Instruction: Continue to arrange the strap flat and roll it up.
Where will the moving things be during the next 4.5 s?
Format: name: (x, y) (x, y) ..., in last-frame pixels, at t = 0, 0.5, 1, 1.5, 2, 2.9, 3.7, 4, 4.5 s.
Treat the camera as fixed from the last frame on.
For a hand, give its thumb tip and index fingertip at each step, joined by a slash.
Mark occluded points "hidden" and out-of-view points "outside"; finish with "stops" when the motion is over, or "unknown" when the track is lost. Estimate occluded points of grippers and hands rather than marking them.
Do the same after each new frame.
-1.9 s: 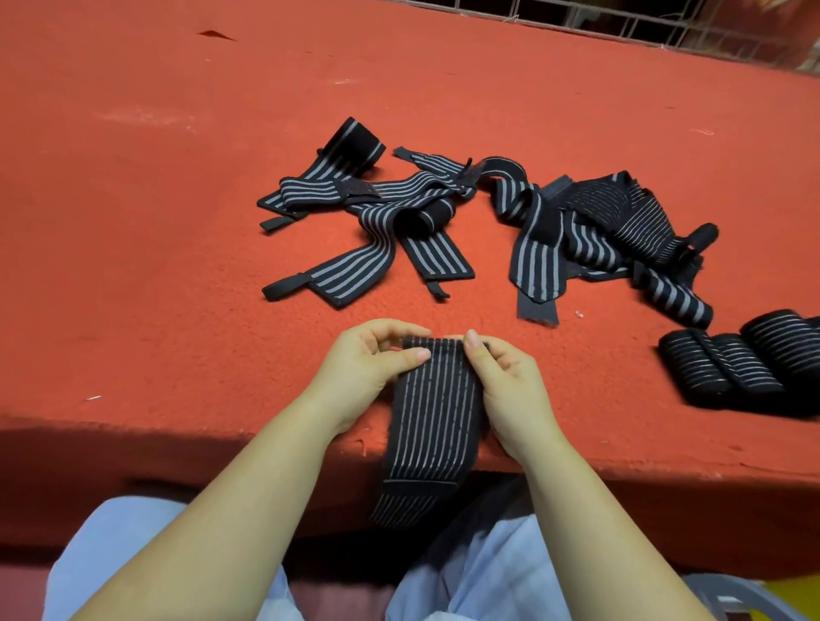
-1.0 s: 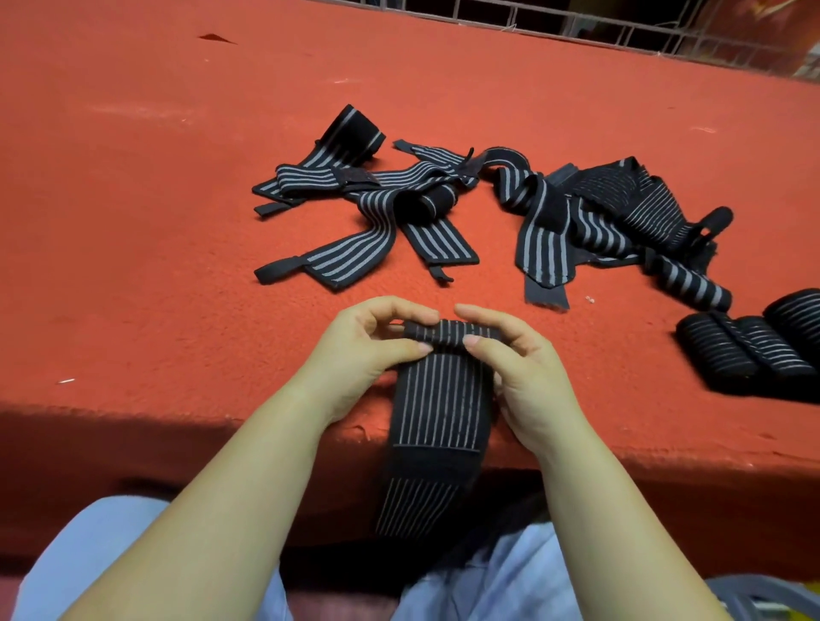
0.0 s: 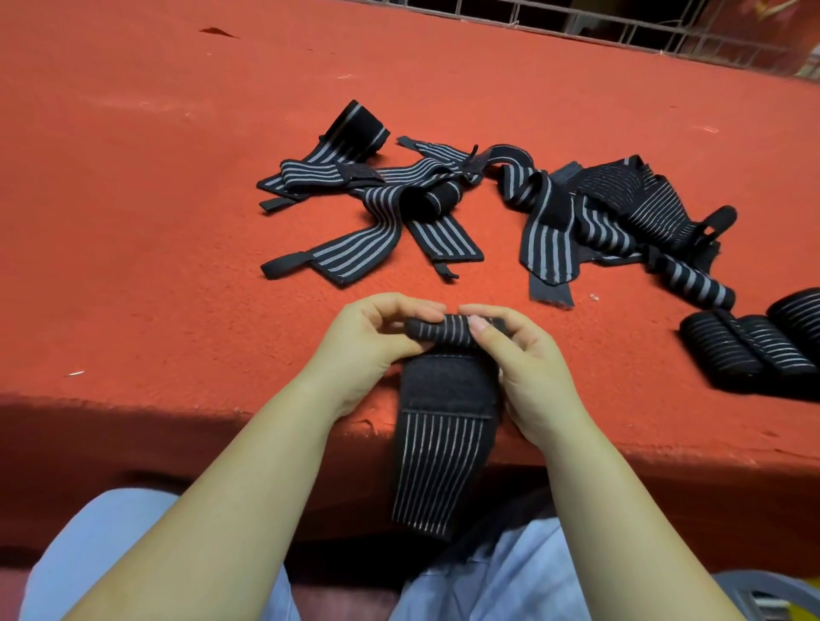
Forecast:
black strap with thin white stripes: (448, 382) (449, 373) (450, 378) (469, 424) (462, 383) (469, 380) (453, 353) (484, 360) (459, 370)
left hand: (428, 347)/(441, 317) (436, 342)/(443, 306) (453, 313)/(454, 317) (495, 409)/(507, 353) (457, 344)/(450, 359) (503, 394)/(491, 337) (441, 291)/(453, 325) (487, 321)/(475, 327) (462, 309)/(457, 332)
right hand: (461, 318)/(453, 314) (479, 300)/(452, 322) (464, 348)/(460, 313) (494, 327)/(456, 369) (517, 339)/(477, 350) (519, 299)/(450, 370) (469, 331)/(467, 340) (507, 312)/(486, 351) (486, 339)/(480, 348)

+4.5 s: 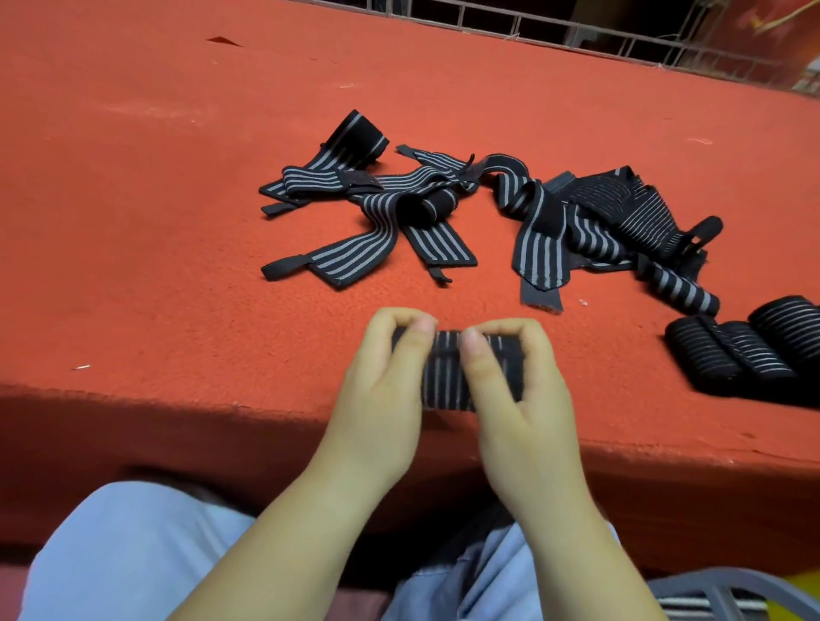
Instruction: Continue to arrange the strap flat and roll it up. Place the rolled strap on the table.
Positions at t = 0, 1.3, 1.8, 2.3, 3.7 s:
black strap with thin white stripes: (448, 369) (510, 297) (716, 269) (752, 323) (752, 328)
left hand: (447, 308)/(444, 330) (496, 281)/(507, 271) (691, 276)/(702, 267) (742, 317)/(724, 318) (654, 231)/(644, 231)
right hand: (468, 336)/(464, 345) (518, 291)/(495, 303) (717, 261)/(716, 258) (759, 304)/(769, 318) (687, 239)/(692, 238)

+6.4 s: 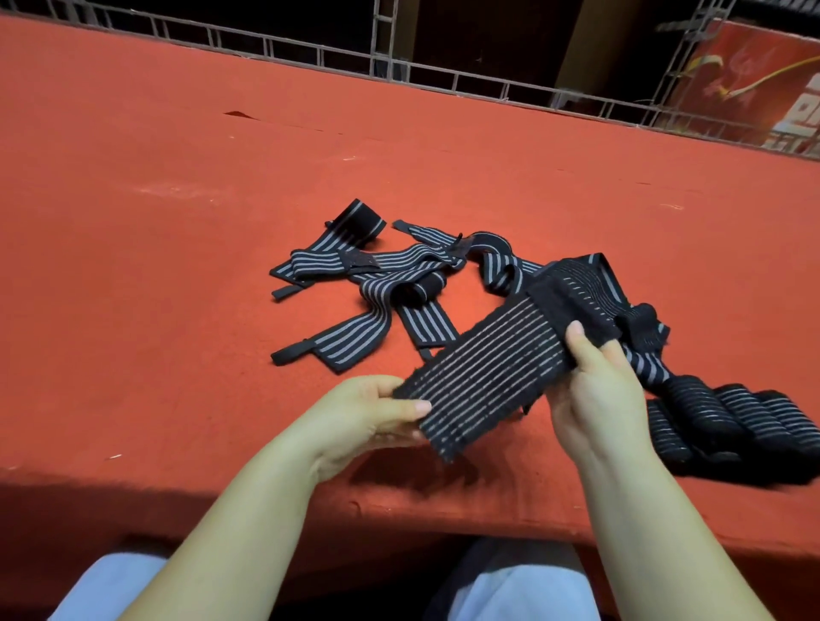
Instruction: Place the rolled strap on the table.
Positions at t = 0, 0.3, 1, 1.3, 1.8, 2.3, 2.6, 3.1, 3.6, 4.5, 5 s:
black strap with thin white stripes: hidden (528, 358) (457, 373) (430, 406) (425, 436) (410, 433) (559, 419) stops
black strap with thin white stripes: (592, 275) (592, 275) (592, 275) (592, 275) (592, 275) (592, 275) (592, 275) (592, 275) (598, 298) (519, 384) (480, 383)

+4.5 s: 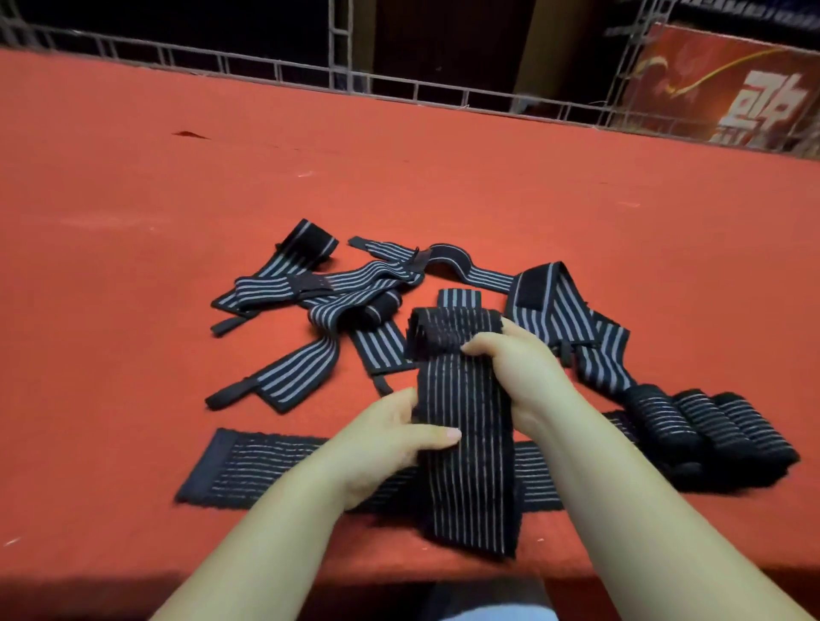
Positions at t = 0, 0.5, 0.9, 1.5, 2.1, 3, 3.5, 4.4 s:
black strap with thin white stripes: (288, 464) (288, 464) (288, 464) (288, 464) (288, 464) (288, 464) (288, 464) (388, 496)
black strap with thin white stripes: (464, 416) (420, 421) (333, 461) (291, 486) (290, 480) (302, 476) (376, 475) (392, 470)
left hand: (457, 436)/(467, 406) (353, 388)/(364, 373) (250, 447)/(255, 425) (177, 439)/(205, 435) (214, 452)/(199, 466) (212, 454)/(191, 468) (209, 452)/(188, 461) (374, 458)/(344, 464)
right hand: (463, 353)/(459, 337) (409, 385)/(412, 408) (272, 421)/(281, 437) (230, 457)/(226, 455) (243, 448)/(259, 451) (264, 467)/(277, 473) (392, 465)/(421, 467) (491, 457)/(507, 451)

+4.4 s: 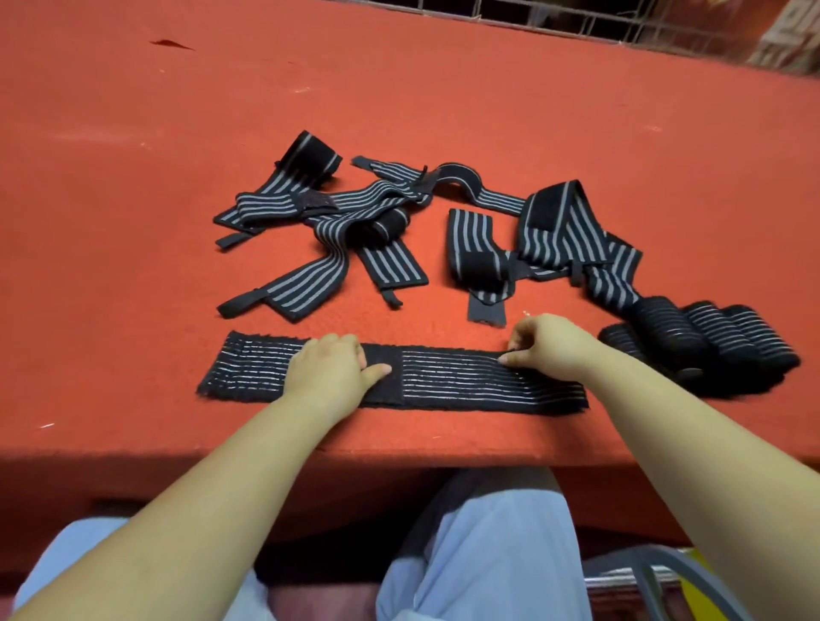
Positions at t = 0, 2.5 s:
black strap with thin white stripes: (404, 375) (421, 199)
left hand: (387, 360)/(358, 365) (454, 86)/outside
right hand: (499, 363)/(515, 357) (471, 78)/(483, 17)

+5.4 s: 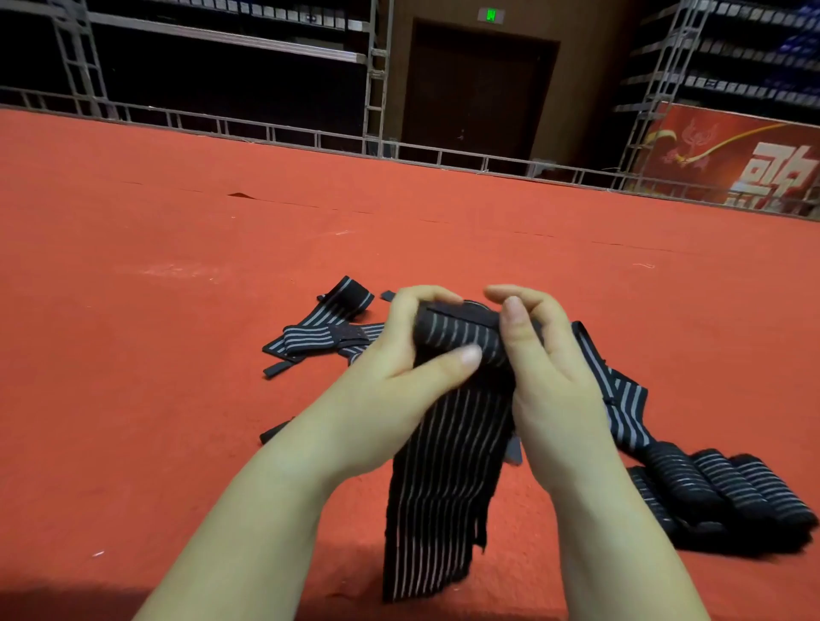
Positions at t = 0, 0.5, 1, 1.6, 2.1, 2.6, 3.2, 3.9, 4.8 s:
black strap with thin white stripes: hidden (466, 394) (459, 383) (461, 366) (469, 352) (464, 344) (447, 344) (466, 340) (643, 402)
black strap with thin white stripes: hidden (463, 406) (455, 402) (456, 397) (467, 367) (464, 348) (447, 347) (466, 340) (643, 402)

